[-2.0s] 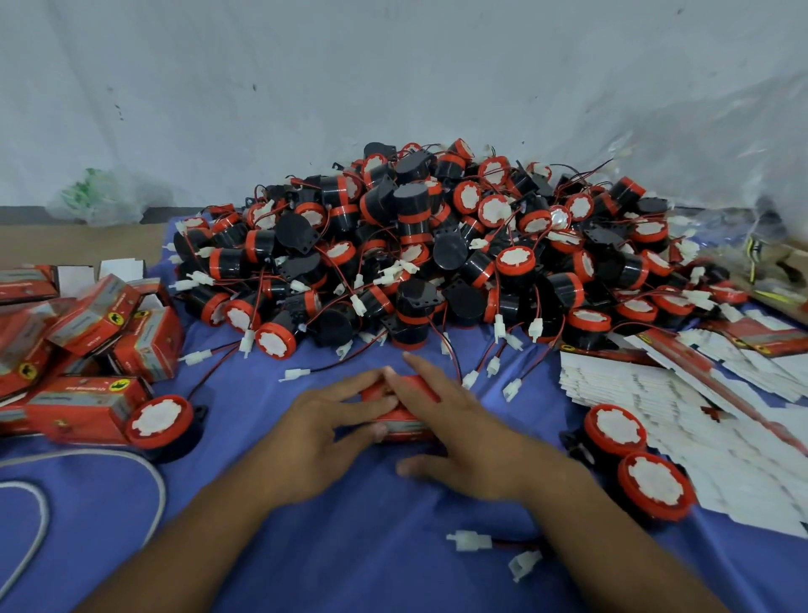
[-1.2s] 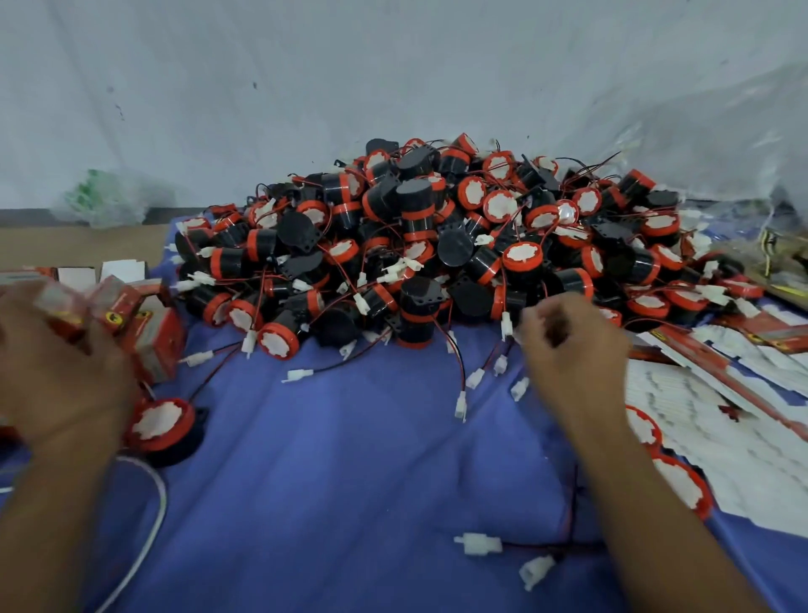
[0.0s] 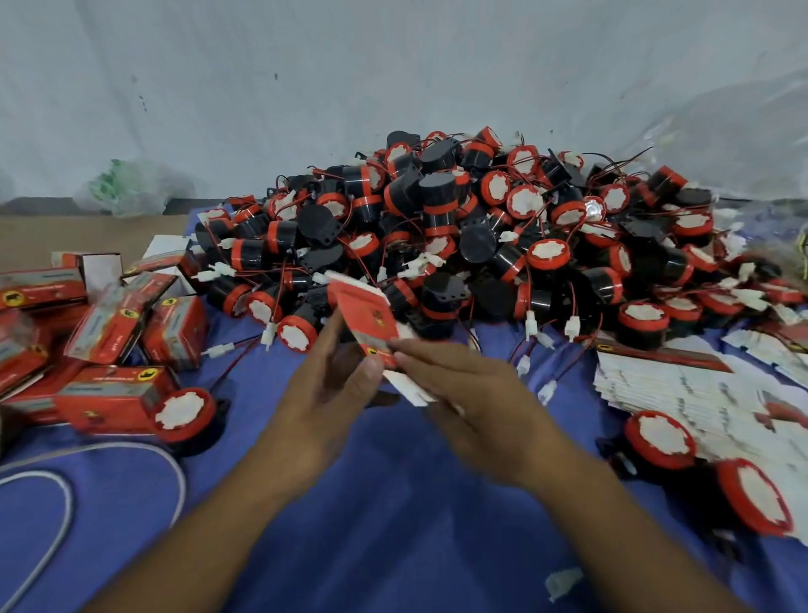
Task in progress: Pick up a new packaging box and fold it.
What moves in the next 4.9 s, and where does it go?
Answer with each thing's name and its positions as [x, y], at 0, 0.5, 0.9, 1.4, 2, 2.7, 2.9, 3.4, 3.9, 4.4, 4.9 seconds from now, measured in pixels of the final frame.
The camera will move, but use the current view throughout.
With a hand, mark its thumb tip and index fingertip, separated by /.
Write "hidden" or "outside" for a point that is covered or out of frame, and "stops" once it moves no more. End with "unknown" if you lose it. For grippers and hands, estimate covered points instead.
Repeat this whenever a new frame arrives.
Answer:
red packaging box: [370, 329] [415, 376] [411, 397] [390, 387] [396, 397] [429, 390] [436, 403] [418, 375] [398, 386] [407, 376] [409, 399]
left hand: [390, 367]/[376, 300] [386, 362]/[402, 348] [399, 366]/[423, 373] [403, 396]/[376, 327] [385, 360]/[373, 299] [411, 387]/[422, 337] [453, 468]/[449, 359] [414, 393]/[408, 339] [381, 391]/[401, 323] [425, 405]/[424, 325] [440, 437]/[434, 353]
right hand: [428, 383]/[404, 350] [450, 339]/[493, 394] [444, 397]/[379, 359] [409, 378]/[399, 346] [396, 396]/[393, 342] [420, 357]/[402, 367] [436, 372]/[420, 383] [439, 350]/[412, 339] [429, 365]/[405, 331] [427, 364]/[411, 329] [405, 389]/[405, 334]

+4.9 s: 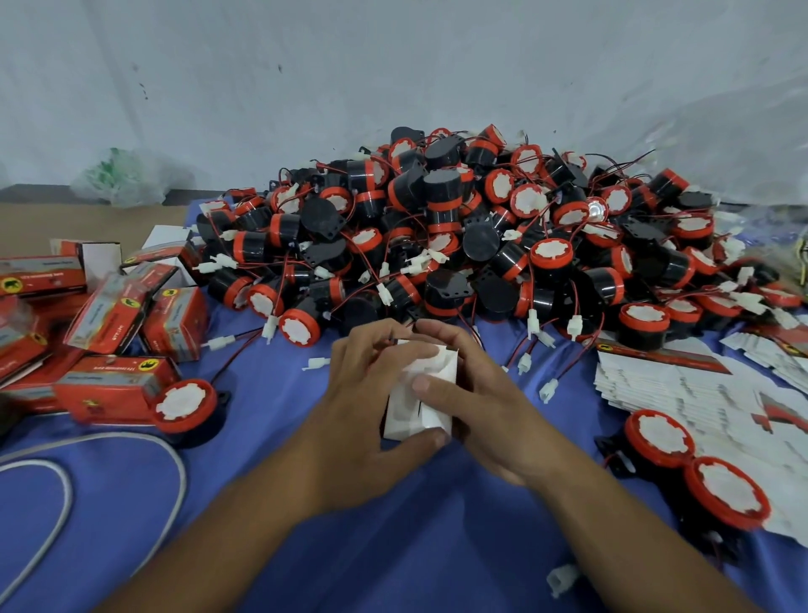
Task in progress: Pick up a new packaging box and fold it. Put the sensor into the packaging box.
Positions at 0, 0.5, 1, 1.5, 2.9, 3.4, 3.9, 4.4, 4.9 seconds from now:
black and red wired sensor: hidden hidden hidden [532, 301] [532, 301] [547, 360] [505, 385] [547, 305] [477, 355]
left hand: [444, 432]/[440, 349] [442, 457]/[437, 347] [436, 460]/[434, 338] [432, 434]/[416, 328] [402, 409]/[393, 376] [405, 421]/[398, 383] [409, 422]/[406, 379] [408, 429]/[400, 355] [447, 448]/[454, 368]
right hand: [410, 383]/[410, 329] [408, 398]/[418, 317] [407, 375]/[412, 328] [398, 373]/[408, 317] [477, 351]/[470, 349] [621, 269]/[575, 264] [499, 356]/[495, 285] [521, 323]/[537, 293] [397, 407]/[453, 414]

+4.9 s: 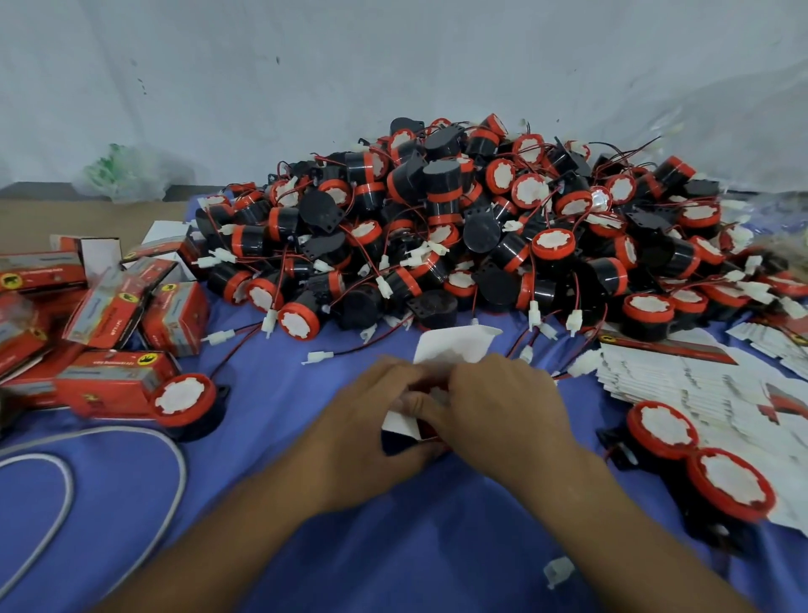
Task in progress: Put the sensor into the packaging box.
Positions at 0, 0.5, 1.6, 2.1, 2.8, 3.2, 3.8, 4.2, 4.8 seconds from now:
red packaging box: [423, 398] [426, 402] [430, 405] [432, 404] [437, 411] [440, 415] [434, 412] [431, 412] [442, 411]
black and red wired sensor: [476, 347] [414, 391] [414, 394] [417, 395] [432, 408] [426, 406] stops
left hand: [446, 441]/[452, 360] [415, 411]/[410, 383] [415, 413]/[423, 380] [418, 413]/[425, 377] [440, 432]/[436, 399] [430, 424]/[430, 393] [431, 420]/[431, 390] stops
right hand: [395, 400]/[452, 407] [506, 323]/[505, 294] [491, 308]/[491, 312] [469, 329]/[473, 324] [478, 377]/[465, 390] [459, 391]/[432, 400] [455, 361]/[456, 381] [462, 388]/[464, 407] [461, 383]/[501, 404]

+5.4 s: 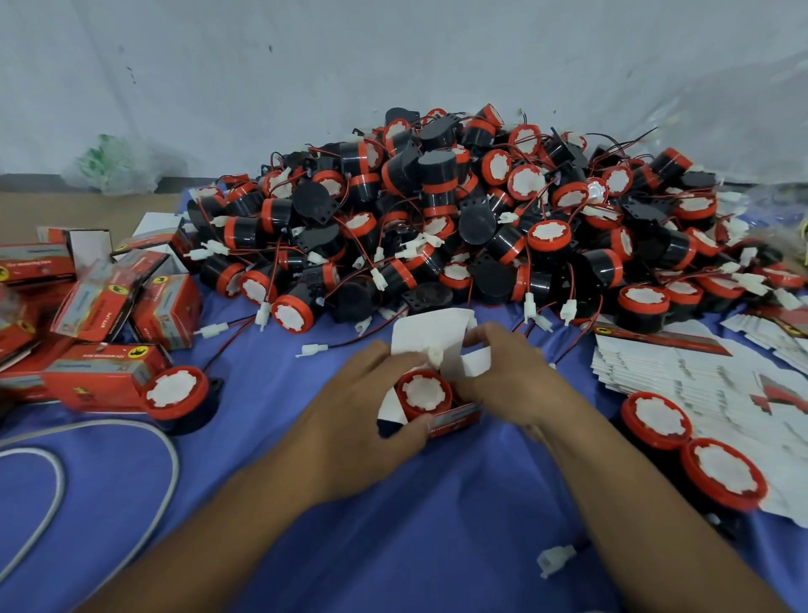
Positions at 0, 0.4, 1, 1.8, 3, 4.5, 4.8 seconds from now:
red packaging box: [436, 404] [434, 402] [438, 405] [431, 379] [420, 379] [424, 387] [422, 388]
black and red wired sensor: [424, 393] [422, 398] [427, 400] [426, 366] [417, 365] [424, 374] [417, 375]
left hand: [434, 416]/[430, 358] [423, 416]/[451, 370] [428, 415]/[445, 390] [442, 394]/[384, 307] [397, 370]/[409, 360] [406, 378]/[423, 359] [395, 374]/[416, 361]
right hand: [446, 381]/[459, 341] [446, 365]/[456, 340] [421, 356]/[439, 352] [441, 364]/[479, 330] [434, 344]/[441, 349] [449, 363]/[459, 363] [440, 345]/[465, 375]

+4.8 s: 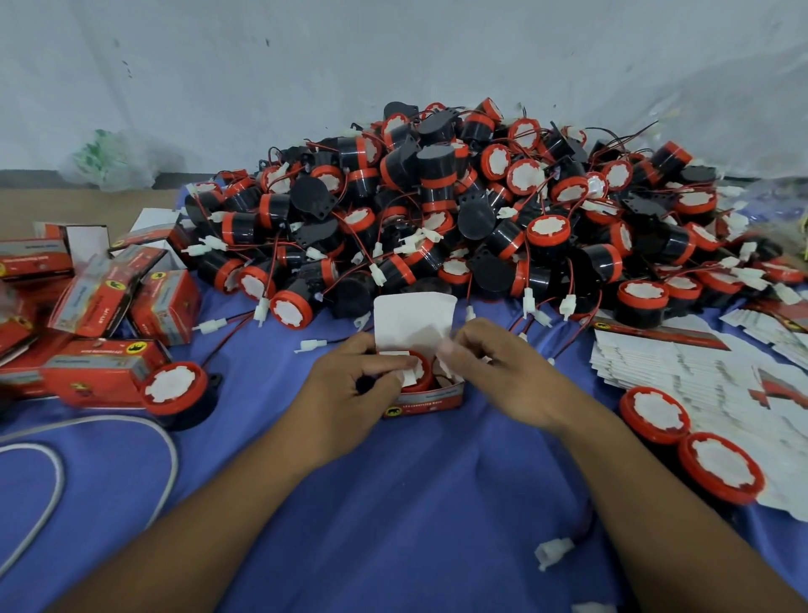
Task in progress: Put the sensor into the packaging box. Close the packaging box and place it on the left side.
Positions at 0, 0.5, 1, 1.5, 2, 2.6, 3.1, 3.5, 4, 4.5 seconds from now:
left hand: [394, 370]/[415, 357] [423, 377]/[421, 363] [457, 387]/[427, 363] [444, 384]/[438, 350] [438, 383]/[440, 346] [439, 387]/[428, 332] [421, 371]/[384, 293] [415, 386]/[414, 341] [401, 375]/[410, 341] [407, 396]/[414, 346]
right hand: [439, 340]/[464, 370] [433, 351]/[451, 348] [428, 358]/[437, 345] [431, 332]/[448, 348] [439, 348]/[442, 345] [433, 352]/[446, 352] [438, 362]/[451, 318] [434, 380]/[415, 341] [435, 365]/[411, 346] [424, 416]/[409, 336]

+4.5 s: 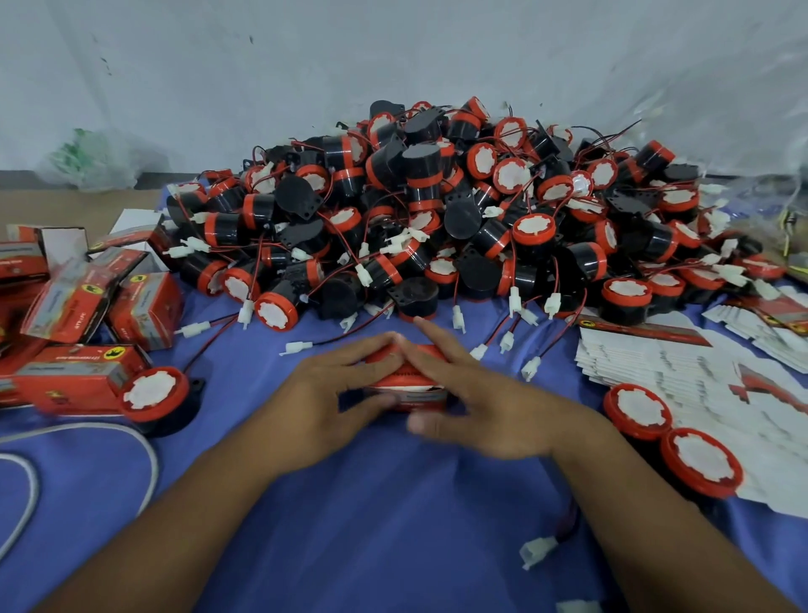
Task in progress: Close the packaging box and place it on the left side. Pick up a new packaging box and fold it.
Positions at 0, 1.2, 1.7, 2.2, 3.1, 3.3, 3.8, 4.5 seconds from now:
red packaging box: [64, 310] [64, 310] [64, 310] [83, 302] [108, 292] [102, 297] stops
red packaging box: [409, 379] [387, 367] [321, 319] [43, 311] [34, 285] stops
red packaging box: [655, 351] [655, 351] [655, 351] [693, 339] [575, 277] [434, 293] [380, 378] [399, 361]
red packaging box: [145, 310] [145, 310] [145, 310] [154, 302] [165, 291] [152, 306] stops
left hand: [392, 398]/[399, 347] [402, 393]/[395, 336] [328, 348]/[315, 301] [168, 305]/[123, 260] [217, 328]/[183, 304] [311, 307]/[304, 272] [374, 398]/[330, 290] [404, 420]/[382, 294]
right hand: [409, 417]/[394, 337] [406, 389]/[408, 338] [416, 375]/[410, 327] [577, 350]/[618, 358] [616, 255]/[602, 260] [465, 291]/[458, 288] [389, 463]/[369, 339] [375, 426]/[374, 350]

